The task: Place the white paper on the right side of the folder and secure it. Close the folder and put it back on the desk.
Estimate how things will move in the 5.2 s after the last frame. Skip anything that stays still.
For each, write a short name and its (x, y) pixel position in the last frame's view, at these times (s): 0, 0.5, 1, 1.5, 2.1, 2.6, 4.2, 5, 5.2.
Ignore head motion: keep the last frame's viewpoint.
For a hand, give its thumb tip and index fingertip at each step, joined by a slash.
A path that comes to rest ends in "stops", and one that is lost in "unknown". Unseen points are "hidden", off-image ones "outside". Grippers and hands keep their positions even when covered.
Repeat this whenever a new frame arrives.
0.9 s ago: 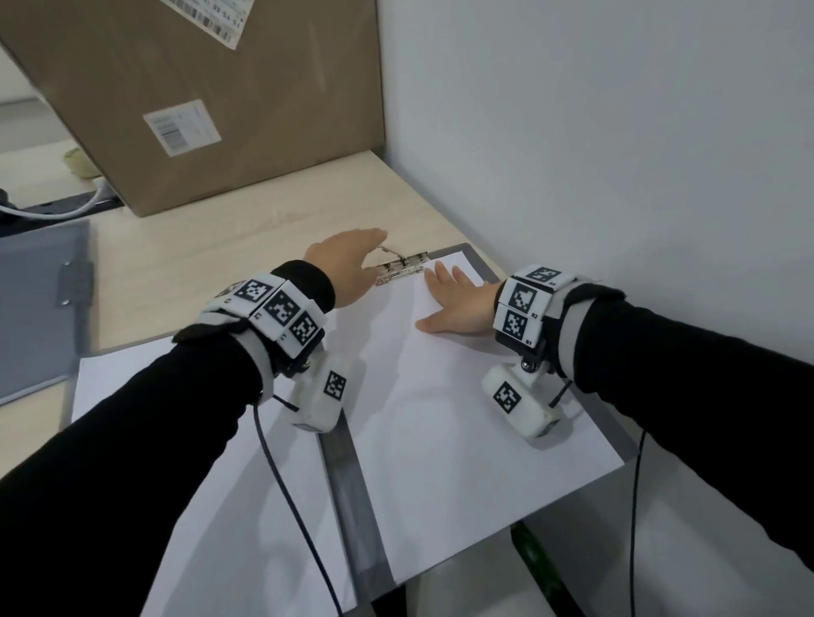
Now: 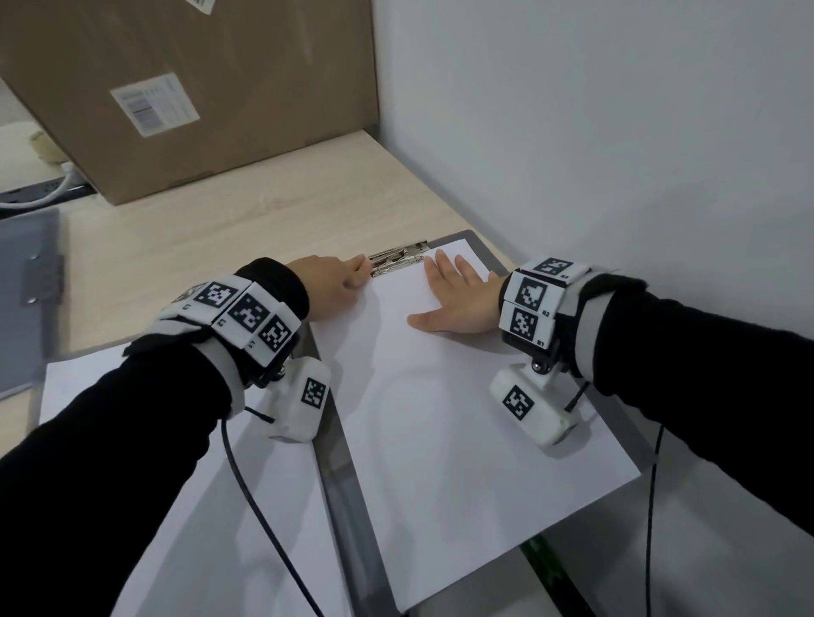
grey folder with metal clip: (337, 452) (337, 452) (337, 452) (337, 452) (337, 452) (337, 452) (448, 354) (432, 360) (393, 336)
left hand: (351, 288)/(367, 263) (351, 293)/(367, 245) (358, 296)/(361, 264) (365, 288)/(366, 255) (255, 361)/(248, 313) (77, 547)/(6, 520) (446, 328)/(369, 253) (370, 421)/(371, 418) (304, 405)/(302, 383)
right hand: (409, 319)/(429, 261) (409, 318)/(431, 262) (410, 318)/(430, 262) (411, 319)/(430, 262) (429, 357)/(436, 298) (391, 511)/(397, 394) (587, 360)/(568, 204) (574, 420)/(561, 372) (539, 394)/(524, 351)

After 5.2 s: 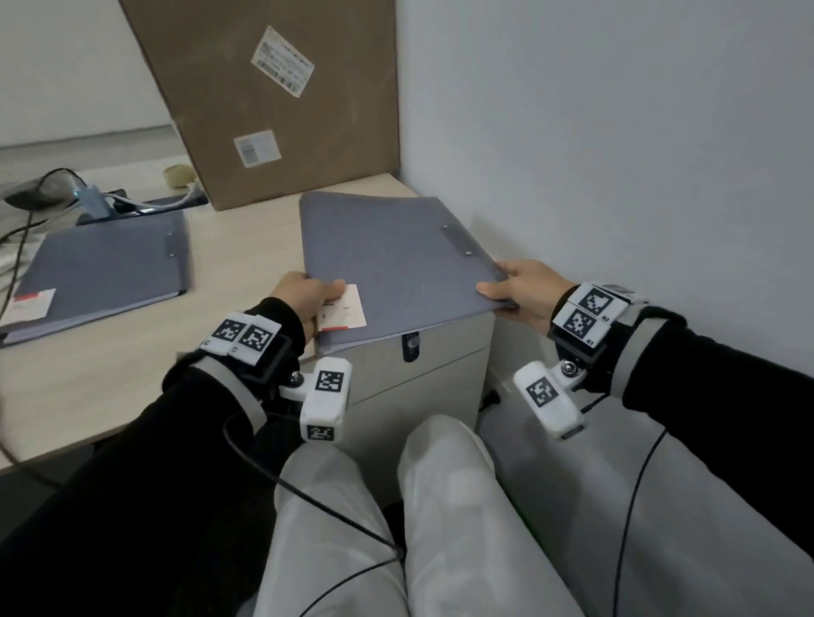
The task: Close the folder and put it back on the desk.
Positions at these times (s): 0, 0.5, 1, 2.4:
grey folder with metal clip: (397, 267) (195, 241) (113, 252) (109, 257)
left hand: (344, 289)/(344, 280) (127, 273)/(137, 264) (49, 286)/(45, 287) (36, 290)/(26, 289)
right hand: (477, 289)/(474, 275) (284, 245)/(274, 233) (189, 256)/(199, 253) (180, 268)/(204, 264)

